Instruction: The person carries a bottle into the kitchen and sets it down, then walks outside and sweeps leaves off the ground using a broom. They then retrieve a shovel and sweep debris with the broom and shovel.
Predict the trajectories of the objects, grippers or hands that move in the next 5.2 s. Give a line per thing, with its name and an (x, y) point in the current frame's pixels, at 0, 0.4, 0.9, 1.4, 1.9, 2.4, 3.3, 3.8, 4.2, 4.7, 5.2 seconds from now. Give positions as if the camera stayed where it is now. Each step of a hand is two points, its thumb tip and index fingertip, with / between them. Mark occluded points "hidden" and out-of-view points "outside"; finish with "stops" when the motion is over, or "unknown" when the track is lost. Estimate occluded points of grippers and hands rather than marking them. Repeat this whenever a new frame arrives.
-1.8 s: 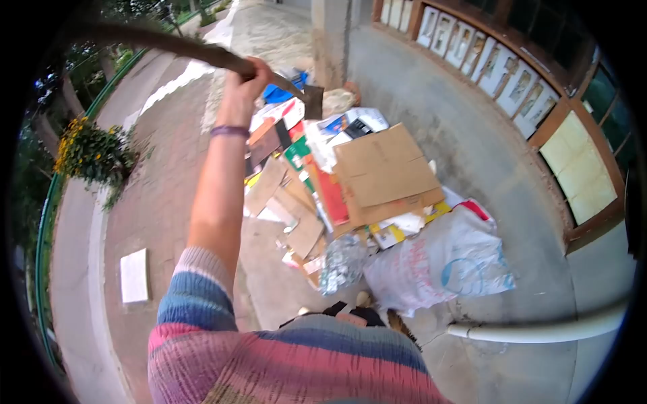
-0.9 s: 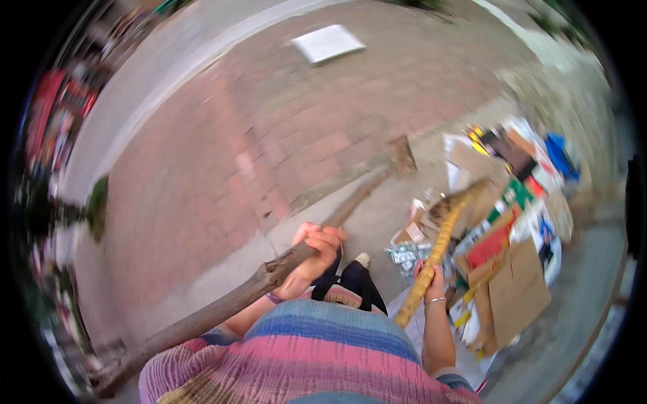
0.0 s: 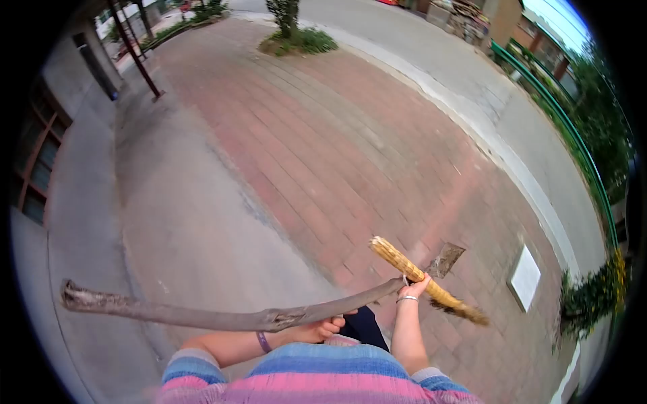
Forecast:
shovel with long wooden handle: (329, 309) (276, 193) (264, 144) (277, 79) (226, 70) (207, 66) (203, 42) (213, 29) (220, 25) (235, 19) (244, 14)
yellow straw broom: (427, 284) (365, 188) (305, 126) (280, 74) (254, 45) (258, 59) (233, 38) (239, 33) (242, 25) (252, 24) (261, 12)
left hand: (337, 315)/(354, 319) (315, 175)/(304, 148) (254, 141)/(252, 137) (257, 101)/(256, 103) (221, 76)/(220, 79) (206, 70)/(205, 72) (197, 44)/(196, 45) (207, 31)/(206, 33) (214, 28)/(214, 28) (228, 20)/(227, 21) (238, 15)/(238, 16)
right hand: (427, 273)/(418, 269) (357, 179)/(352, 181) (288, 127)/(283, 135) (273, 75)/(269, 79) (256, 43)/(253, 46) (263, 57)/(263, 60) (234, 38)/(234, 39) (238, 33)/(238, 34) (242, 26)/(241, 27) (252, 23)/(251, 24) (259, 12)/(259, 13)

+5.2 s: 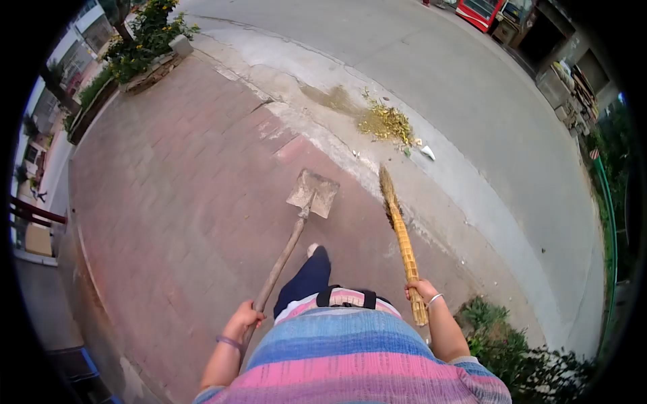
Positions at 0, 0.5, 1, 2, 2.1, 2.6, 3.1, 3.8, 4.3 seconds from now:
shovel with long wooden handle: (287, 250) (291, 137) (278, 108) (302, 109) (299, 113) (293, 116) (290, 121) (287, 125) (283, 128)
yellow straw broom: (402, 240) (378, 131) (339, 61) (324, 76) (336, 80) (340, 83) (340, 93) (343, 96) (329, 92)
left hand: (265, 316)/(260, 307) (276, 166)/(274, 167) (281, 112)/(280, 114) (291, 102)/(287, 107) (283, 110)/(279, 113) (266, 119)/(264, 120) (258, 128)/(257, 128) (248, 132)/(247, 131) (249, 135)/(249, 133)
right hand: (408, 283)/(407, 286) (389, 149)/(390, 153) (364, 76)/(366, 77) (338, 78)/(340, 79) (355, 78)/(356, 78) (354, 88)/(356, 89) (350, 101)/(351, 102) (344, 107)/(346, 108) (330, 99)/(330, 101)

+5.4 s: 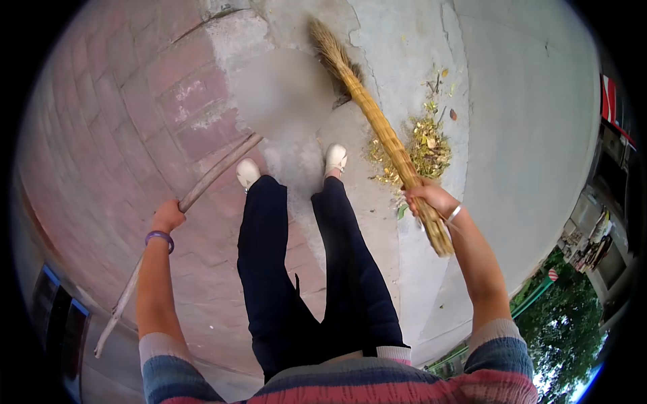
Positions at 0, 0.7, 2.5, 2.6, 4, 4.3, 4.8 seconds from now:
shovel with long wooden handle: (217, 170) (164, 225) hidden hidden hidden hidden hidden
yellow straw broom: (384, 133) (423, 186) hidden hidden hidden hidden hidden
left hand: (181, 217)/(180, 209) (152, 264)/(152, 256) unknown
right hand: (407, 194)/(407, 191) (429, 238)/(426, 246) unknown

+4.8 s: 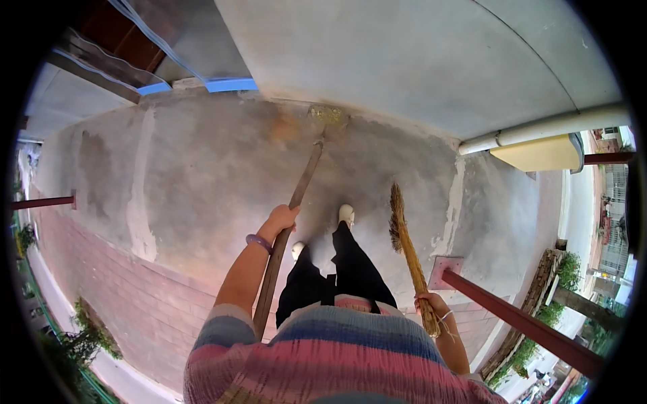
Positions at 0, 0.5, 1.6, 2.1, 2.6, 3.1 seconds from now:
shovel with long wooden handle: (294, 202) (303, 196) (309, 181) (308, 185) (298, 182) (289, 181)
yellow straw broom: (411, 259) (420, 239) (426, 233) (423, 222) (387, 136) (376, 131)
left hand: (299, 209)/(293, 224) (307, 202)/(300, 218) (311, 182)/(306, 198) (307, 194)/(300, 211) (284, 215)/(279, 232) (275, 216)/(271, 231)
right hand: (419, 295)/(417, 298) (428, 279)/(426, 282) (434, 271)/(432, 275) (434, 263)/(432, 266) (393, 164)/(396, 167) (391, 161)/(395, 163)

